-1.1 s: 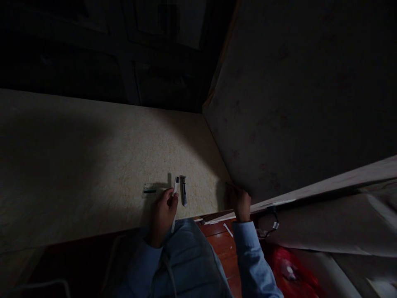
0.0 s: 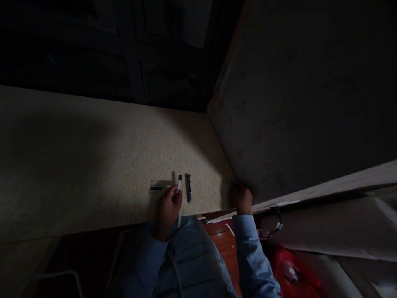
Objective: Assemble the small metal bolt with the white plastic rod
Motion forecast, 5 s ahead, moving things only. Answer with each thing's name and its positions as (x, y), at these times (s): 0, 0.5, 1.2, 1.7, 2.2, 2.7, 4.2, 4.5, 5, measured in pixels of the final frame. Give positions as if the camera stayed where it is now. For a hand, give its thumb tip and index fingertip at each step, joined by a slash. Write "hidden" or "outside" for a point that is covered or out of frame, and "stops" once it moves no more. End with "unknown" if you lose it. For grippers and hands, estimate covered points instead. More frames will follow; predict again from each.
white toothbrush with dark bristles: (180, 195) (180, 197) (180, 198) (200, 193) (219, 188) (218, 188) (214, 188) stops
left hand: (182, 191)/(181, 187) (182, 192)/(181, 186) (181, 192)/(180, 187) (201, 188)/(200, 177) (219, 183)/(217, 180) (219, 183)/(217, 178) (156, 191)/(161, 191) (156, 190)/(160, 192) (152, 185)/(157, 187)
right hand: (234, 186)/(233, 183) (234, 186)/(234, 183) (232, 189)/(232, 187) (232, 193)/(231, 189) (232, 193)/(230, 190) (234, 190)/(233, 188) (225, 189)/(227, 187) (199, 191)/(199, 186) (187, 187)/(189, 187)

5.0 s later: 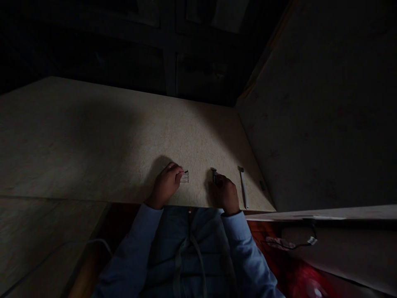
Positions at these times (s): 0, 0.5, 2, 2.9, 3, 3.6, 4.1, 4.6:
black and silver razor handle: (216, 179) (215, 182) (221, 185) stops
small dark razor cartridge: (185, 172) (197, 169) (207, 170) (202, 178) (204, 178) (210, 179) stops
left hand: (181, 173)/(185, 176) (196, 169)/(195, 168) (208, 177)/(206, 166) (202, 186)/(202, 170) (206, 188)/(205, 170) (215, 194)/(210, 171) stops
right hand: (213, 179)/(214, 180) (215, 188)/(213, 184) (206, 186)/(208, 167) (217, 189)/(208, 181) (217, 189)/(208, 181) (217, 190)/(211, 181) stops

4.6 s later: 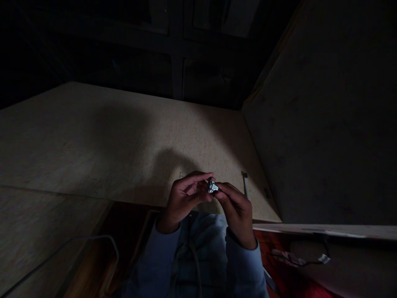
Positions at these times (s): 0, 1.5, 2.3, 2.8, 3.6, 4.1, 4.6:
black and silver razor handle: (216, 190) (217, 193) (216, 191) (217, 191) (215, 192) (213, 187) (213, 182)
left hand: (214, 197)/(212, 175) (216, 201)/(216, 179) (212, 196)/(210, 179) (182, 175)/(185, 174) (172, 169)/(174, 171) stops
right hand: (216, 194)/(210, 184) (215, 197)/(207, 193) (215, 194)/(209, 190) (218, 194)/(212, 192) (216, 195)/(209, 192) (213, 190)/(207, 187) (212, 184)/(208, 182)

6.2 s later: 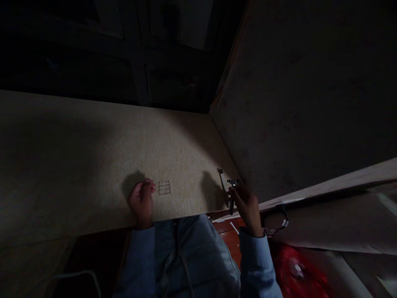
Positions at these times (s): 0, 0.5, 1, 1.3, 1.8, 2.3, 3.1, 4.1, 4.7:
black and silver razor handle: (232, 196) (239, 197) (225, 202) (223, 197) (218, 188) stops
small dark razor cartridge: (233, 181) (236, 182) (223, 185) (221, 182) (215, 175) stops
left hand: (148, 181)/(151, 183) (149, 181)/(151, 182) (149, 181)/(151, 182) (150, 181)/(152, 182) (151, 181)/(153, 182) (152, 181)/(154, 182) (153, 182)/(154, 182) (165, 196)/(157, 178) (167, 195)/(162, 181)
right hand: (230, 188)/(230, 190) (235, 187)/(234, 191) (223, 190)/(222, 195) (220, 186)/(220, 191) (216, 179)/(215, 183) (215, 179)/(215, 183) (227, 188)/(224, 188) (228, 192)/(227, 188) (228, 192)/(228, 188)

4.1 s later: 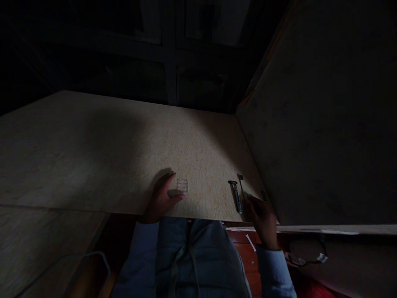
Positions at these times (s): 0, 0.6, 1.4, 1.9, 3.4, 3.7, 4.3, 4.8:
clear plastic cartridge case: (182, 185) (182, 186) (183, 184) (207, 189) hidden hidden hidden hidden
left hand: (182, 193)/(176, 175) (184, 192)/(181, 178) (186, 190)/(181, 176) (206, 195)/(207, 180) (203, 190)/(204, 186) (201, 189)/(203, 186) (184, 181)/(189, 179) (184, 182)/(188, 182)
right hand: (248, 202)/(247, 198) (248, 202)/(248, 198) (252, 204)/(253, 199) (212, 199)/(216, 185) unknown

